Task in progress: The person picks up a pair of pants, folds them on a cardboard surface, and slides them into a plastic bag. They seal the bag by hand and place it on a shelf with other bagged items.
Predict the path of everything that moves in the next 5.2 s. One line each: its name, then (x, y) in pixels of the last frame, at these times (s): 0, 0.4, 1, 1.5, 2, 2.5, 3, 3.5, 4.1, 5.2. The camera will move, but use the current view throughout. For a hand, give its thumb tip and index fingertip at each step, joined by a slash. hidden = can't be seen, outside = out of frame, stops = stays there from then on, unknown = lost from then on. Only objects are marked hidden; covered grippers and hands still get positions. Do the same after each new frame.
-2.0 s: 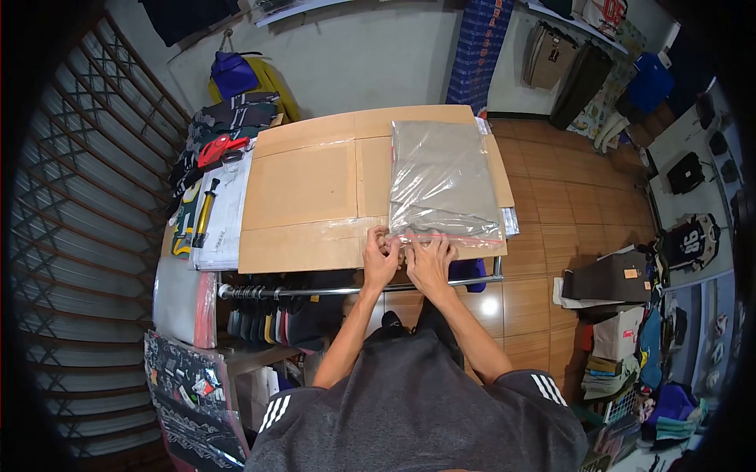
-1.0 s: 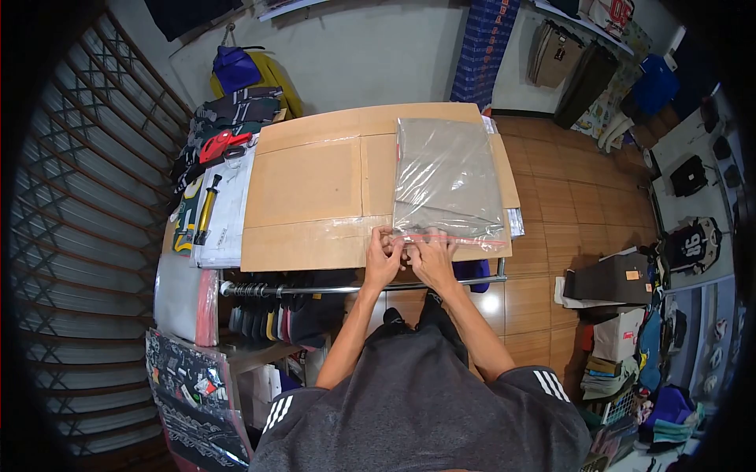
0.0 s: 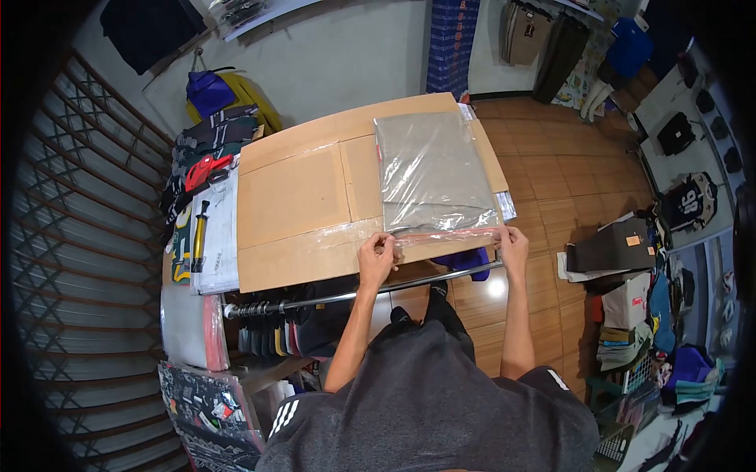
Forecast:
left hand: (393, 237)/(394, 240) (387, 239)/(380, 239) (386, 239)/(378, 241) (390, 238)/(379, 240) (395, 238)/(383, 240) (399, 240)/(382, 239) (404, 241)/(387, 237) (411, 239)/(391, 227) (417, 239)/(397, 223) (425, 236)/(402, 222)
right hand: (502, 225)/(500, 229) (499, 229)/(494, 234) (497, 230)/(494, 236) (495, 229)/(491, 235) (491, 230)/(487, 236) (488, 229)/(484, 235) (486, 229)/(481, 237) (481, 230)/(477, 238) (475, 229)/(469, 241) (467, 230)/(464, 238)

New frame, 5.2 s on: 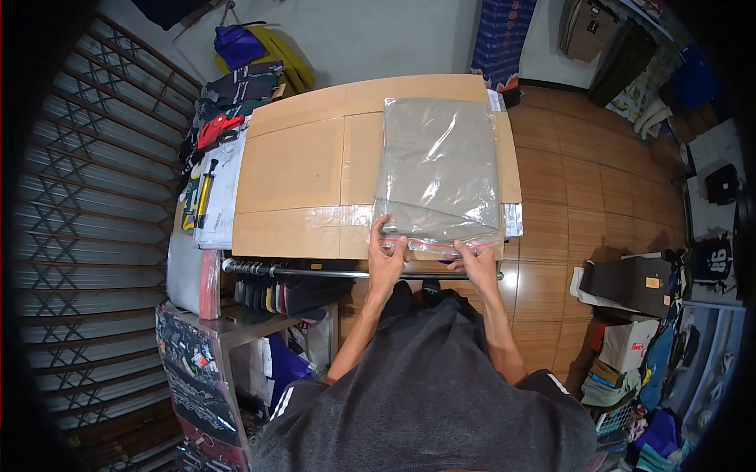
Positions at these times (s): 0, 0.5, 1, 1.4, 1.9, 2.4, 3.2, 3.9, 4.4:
khaki pants in clear plastic bag: (438, 172) (439, 172) (441, 174) (442, 175) (438, 178) (436, 179) (559, 271) (618, 227) (605, 117)
left hand: (407, 239)/(388, 218) (410, 240)/(390, 218) (418, 239)/(399, 218) (419, 240)/(401, 218) (368, 242)/(352, 229) (360, 228)/(352, 217) (574, 246)/(573, 226) (625, 197)/(625, 188) (593, 107)/(593, 99)
right hand: (458, 241)/(454, 248) (454, 242)/(450, 249) (451, 244)/(448, 248) (452, 245)/(448, 249) (492, 255)/(485, 256) (488, 224)/(495, 227) (584, 320)/(585, 298) (646, 246)/(639, 237) (638, 134)/(632, 126)

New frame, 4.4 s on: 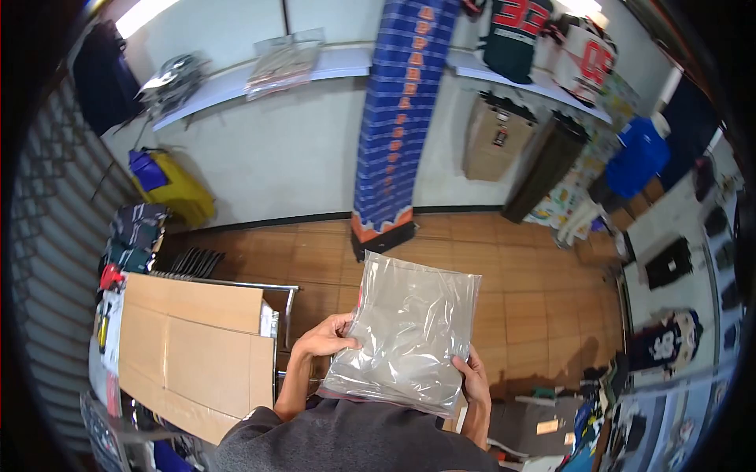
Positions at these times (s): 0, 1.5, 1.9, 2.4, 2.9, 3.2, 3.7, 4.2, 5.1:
khaki pants in clear plastic bag: (408, 333) (298, 73) (286, 60) stops
left hand: (359, 346)/(370, 328) (272, 74)/(272, 67) (262, 59)/(257, 54) (252, 59)/(243, 59) (325, 208)/(318, 212) (355, 205)/(347, 210) (383, 310)/(384, 309) (485, 380)/(485, 377) (500, 413)/(493, 412)
right hand: (451, 359)/(454, 339) (327, 61)/(327, 58) (310, 52)/(313, 48) (318, 53)/(323, 47) (354, 153)/(352, 155) (387, 189)/(388, 193) (423, 232)/(427, 234) (376, 302)/(379, 304) (397, 467)/(396, 462)

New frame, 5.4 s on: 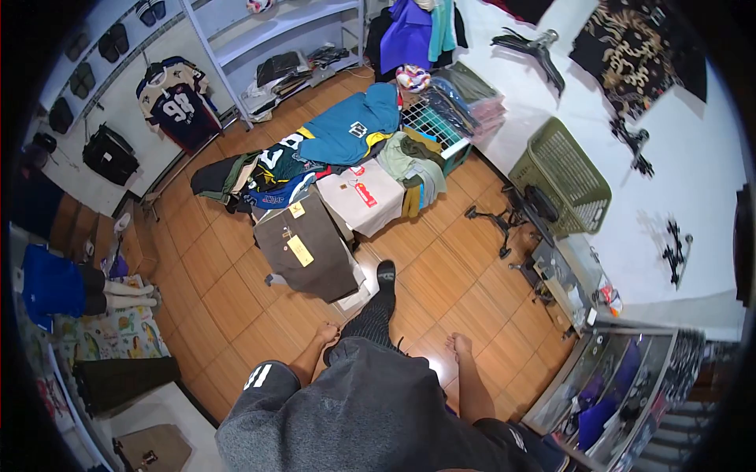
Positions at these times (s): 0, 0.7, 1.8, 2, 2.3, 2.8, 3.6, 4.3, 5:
light beige shorts with red tags: (361, 197) (361, 197) (367, 180) (378, 181) (406, 184) (445, 290) (514, 470) outside outside
left hand: (336, 324)/(340, 327) (346, 193)/(343, 195) (354, 183)/(354, 180) (373, 182)/(374, 178) (419, 199)/(420, 194) (473, 327)/(471, 320) (559, 464)/outside outside outside
right hand: (452, 334)/(449, 335) (450, 234)/(450, 239) (453, 212)/(452, 216) (460, 209)/(457, 211) (464, 195)/(459, 193) (433, 258)/(425, 259) outside outside outside

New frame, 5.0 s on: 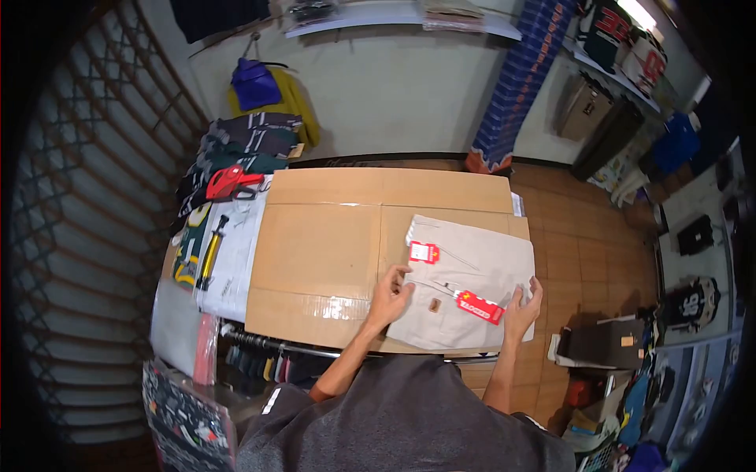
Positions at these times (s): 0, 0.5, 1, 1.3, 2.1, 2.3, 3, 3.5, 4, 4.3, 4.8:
light beige shorts with red tags: (467, 283) (393, 274) (378, 270) (378, 269) (370, 268) (370, 268) (340, 264) (303, 311) (303, 311) (316, 267) (319, 266)
cardboard folding board: (387, 254) (387, 254) (387, 254) (387, 254) (390, 258) (392, 258) (393, 254) (366, 250) (400, 251) (400, 251) (394, 254)
left hand: (412, 287)/(409, 272) (301, 278)/(297, 268) (286, 274)/(282, 268) (283, 272)/(281, 271) (282, 272)/(280, 270) (282, 272)/(279, 270) (272, 298)/(267, 292) (268, 299)/(266, 295) (272, 297)/(263, 288) (313, 296)/(297, 278) (336, 302)/(312, 275)
right hand: (519, 289)/(535, 276) (434, 278)/(449, 259) (416, 270)/(429, 251) unknown

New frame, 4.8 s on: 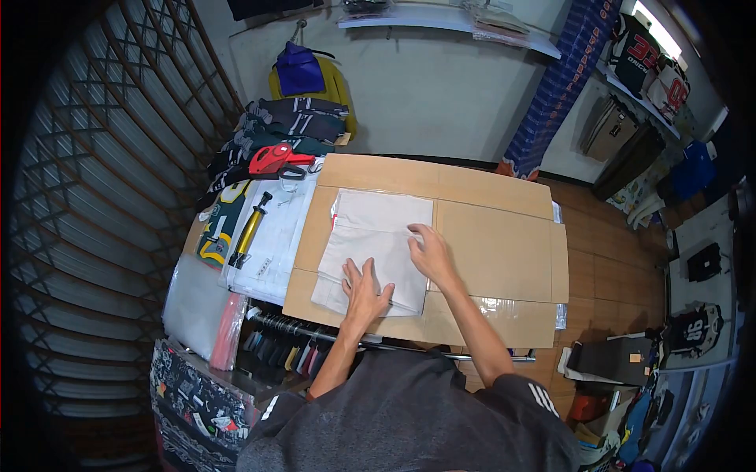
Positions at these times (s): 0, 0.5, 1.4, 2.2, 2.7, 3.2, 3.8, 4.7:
light beige shorts with red tags: (376, 251) (371, 250) hidden (382, 234) stops
right hand: (410, 240)/(411, 225) (402, 218)/(414, 198) (469, 279)/(484, 266) (485, 246)/(505, 230) (488, 242)/(508, 227) unknown

